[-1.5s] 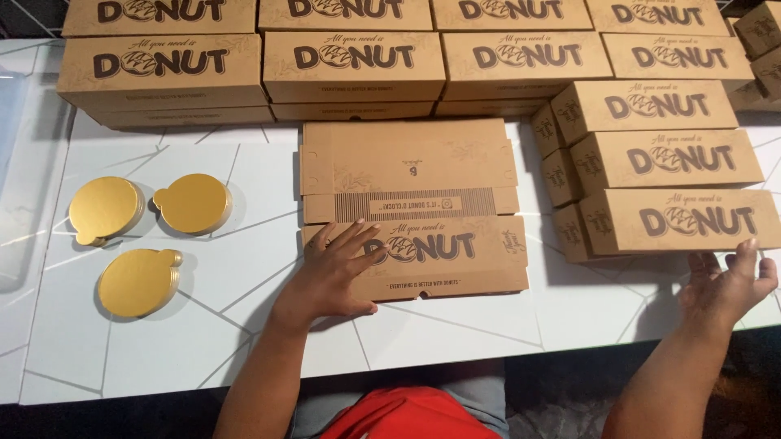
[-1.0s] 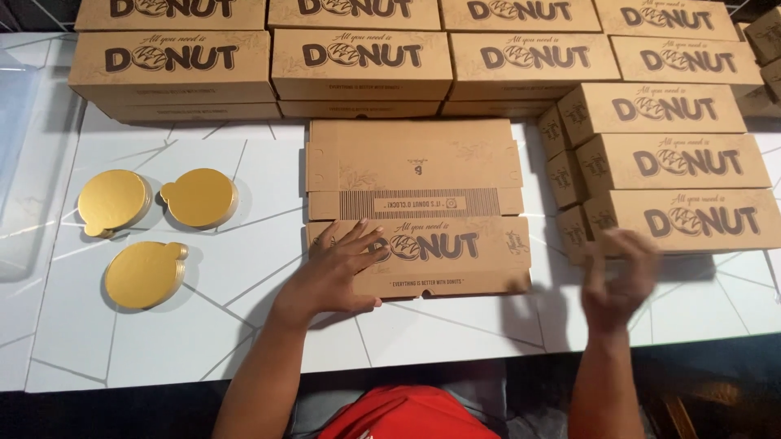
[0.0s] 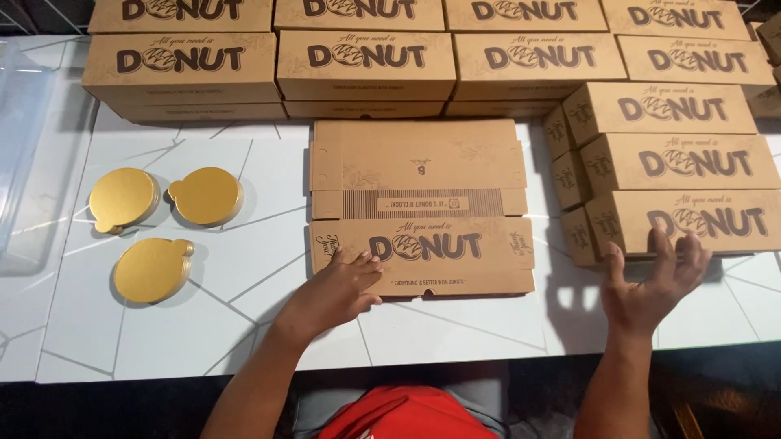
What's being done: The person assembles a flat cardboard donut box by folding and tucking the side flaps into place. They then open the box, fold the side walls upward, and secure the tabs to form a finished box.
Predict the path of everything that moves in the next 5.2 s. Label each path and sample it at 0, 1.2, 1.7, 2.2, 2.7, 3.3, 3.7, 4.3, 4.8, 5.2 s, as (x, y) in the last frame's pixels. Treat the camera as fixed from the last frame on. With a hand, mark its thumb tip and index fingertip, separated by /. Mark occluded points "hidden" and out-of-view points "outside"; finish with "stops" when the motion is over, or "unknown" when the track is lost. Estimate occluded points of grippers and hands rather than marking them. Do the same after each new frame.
flat cardboard donut box blank: (420, 209) (418, 210) (420, 202) (420, 212) (417, 212) (427, 185) (436, 223) (421, 212) (424, 204) (419, 193)
left hand: (377, 304)/(383, 274) (326, 190)/(303, 181) (331, 187)/(305, 177) (330, 184)/(301, 174) (314, 178)/(310, 178) (317, 189)/(323, 174) (298, 179)/(303, 168) (293, 167)/(288, 148) (385, 311)/(386, 264) (389, 269)/(381, 264)
right hand: (614, 247)/(654, 229) (505, 192)/(525, 172) (528, 177)/(523, 177) (489, 170)/(496, 183) (493, 187)/(502, 196) (534, 180)/(546, 188) (591, 209)/(584, 192) (508, 221)/(499, 211) (514, 216)/(495, 211) (540, 186)/(521, 176)

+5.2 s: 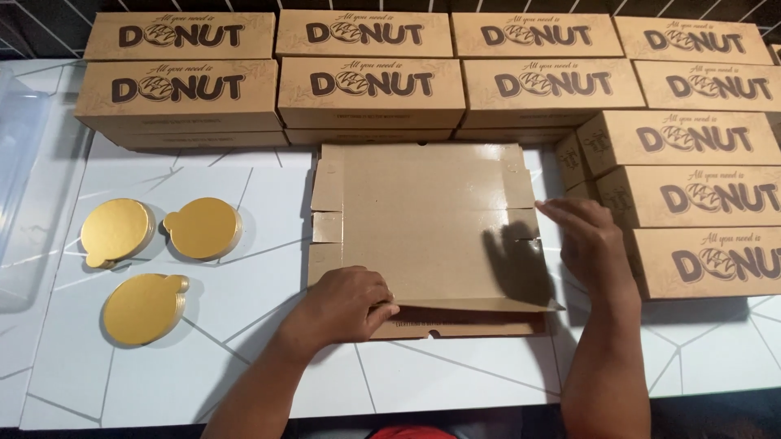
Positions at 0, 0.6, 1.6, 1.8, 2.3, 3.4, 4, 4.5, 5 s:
left hand: (395, 313)/(386, 305) (388, 291)/(385, 269) (416, 286)/(393, 234) (403, 275)/(377, 223) (404, 276)/(381, 224) (422, 300)/(400, 232) (418, 309)/(408, 246) (402, 306)/(398, 254) (389, 302)/(402, 252)
right hand: (555, 224)/(536, 213) (494, 264)/(471, 251) (430, 271)/(438, 219) (440, 263)/(450, 212) (432, 266)/(436, 223) (421, 294)/(429, 227) (427, 302)/(430, 234) (448, 299)/(442, 261) (472, 276)/(456, 268)

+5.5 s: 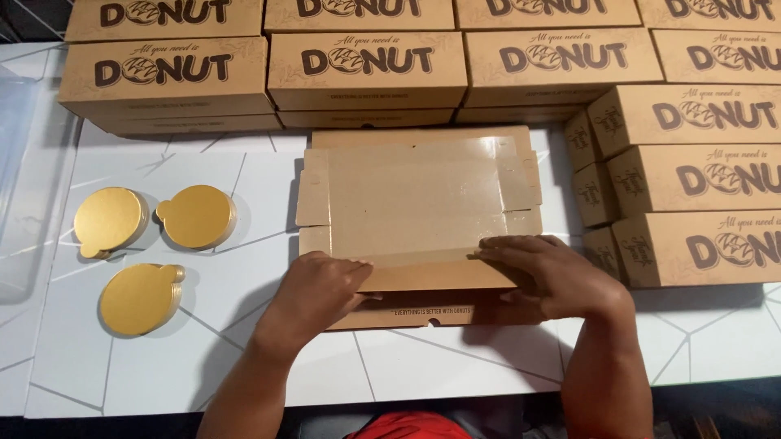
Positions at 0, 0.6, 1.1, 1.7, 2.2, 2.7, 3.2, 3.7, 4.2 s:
flat cardboard donut box blank: (420, 217) (419, 204) stops
left hand: (354, 297)/(365, 271) (331, 227)/(315, 231) (343, 210)/(313, 192) (391, 242)/(384, 206) (384, 245)/(367, 200) (406, 246)/(393, 200) (412, 239)/(403, 196) (397, 223)/(383, 182) (374, 191)/(366, 157)
right hand: (501, 301)/(479, 256) (529, 210)/(546, 207) (504, 198)/(520, 175) (448, 229)/(449, 195) (457, 235)/(464, 195) (447, 233)/(451, 196) (429, 238)/(432, 200) (435, 232)/(443, 195) (444, 230)/(454, 194)

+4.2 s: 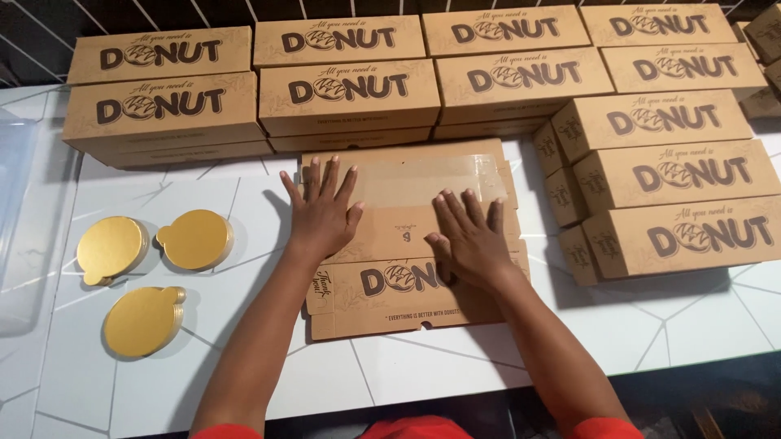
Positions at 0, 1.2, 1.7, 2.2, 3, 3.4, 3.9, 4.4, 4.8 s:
flat cardboard donut box blank: (404, 207) (406, 217) stops
left hand: (361, 203)/(352, 172) (396, 219)/(388, 192) (365, 218)/(367, 191) (396, 215)/(396, 187) (369, 213)/(369, 185) (394, 212)/(391, 183) (355, 214)/(353, 185) (360, 214)/(365, 187) (395, 221)/(393, 190)
right hand: (429, 236)/(437, 201) (414, 242)/(418, 209) (425, 222)/(433, 189) (410, 218)/(414, 184) (435, 209)/(438, 182) (413, 215)/(415, 184) (446, 212)/(449, 186) (437, 211)/(437, 185) (411, 217)/(409, 187)

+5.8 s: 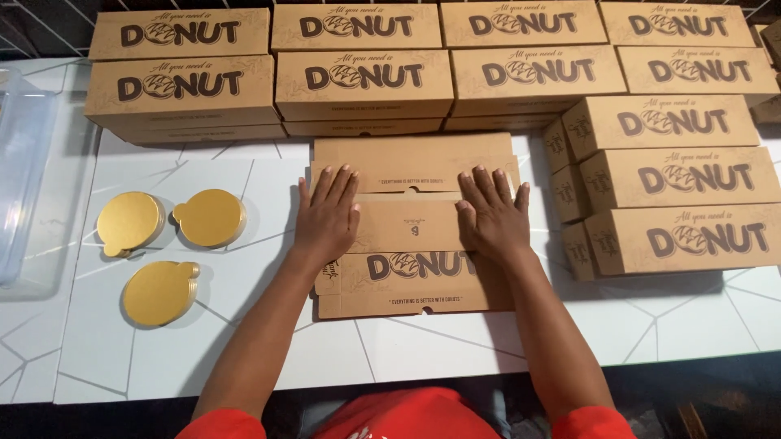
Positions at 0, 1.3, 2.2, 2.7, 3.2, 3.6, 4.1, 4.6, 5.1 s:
flat cardboard donut box blank: (414, 209) (416, 209) (410, 231) (416, 243) (416, 248) stops
left hand: (358, 206)/(357, 178) (324, 158)/(330, 154) (356, 185)/(351, 168) (361, 224)/(387, 202) (389, 261)/(403, 225) (400, 261)/(405, 226) (355, 249)/(353, 215) (356, 245)/(353, 213) (374, 243)/(370, 210)
right hand: (459, 202)/(461, 176) (441, 250)/(450, 241) (414, 285)/(413, 252) (415, 281)/(414, 249) (433, 271)/(439, 258) (433, 263)/(437, 248) (455, 246)/(464, 216) (455, 232)/(457, 204) (419, 238)/(419, 207)

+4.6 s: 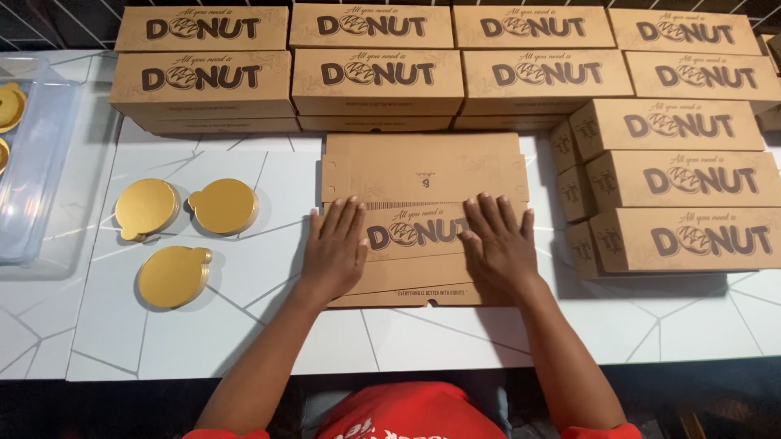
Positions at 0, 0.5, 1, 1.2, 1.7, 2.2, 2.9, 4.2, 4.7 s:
left hand: (365, 240)/(363, 208) (382, 238)/(379, 206) (393, 240)/(387, 207) (381, 237)/(377, 208) (402, 239)/(398, 208) (392, 237)/(386, 206) (409, 239)/(404, 205) (323, 209)/(311, 170) (334, 168)/(327, 167)
right hand: (462, 230)/(464, 203) (426, 235)/(427, 205) (421, 235)/(424, 204) (438, 233)/(441, 205) (424, 238)/(424, 208) (439, 236)/(439, 209) (435, 234)/(434, 205) (519, 192)/(547, 160) (509, 170)/(507, 161)

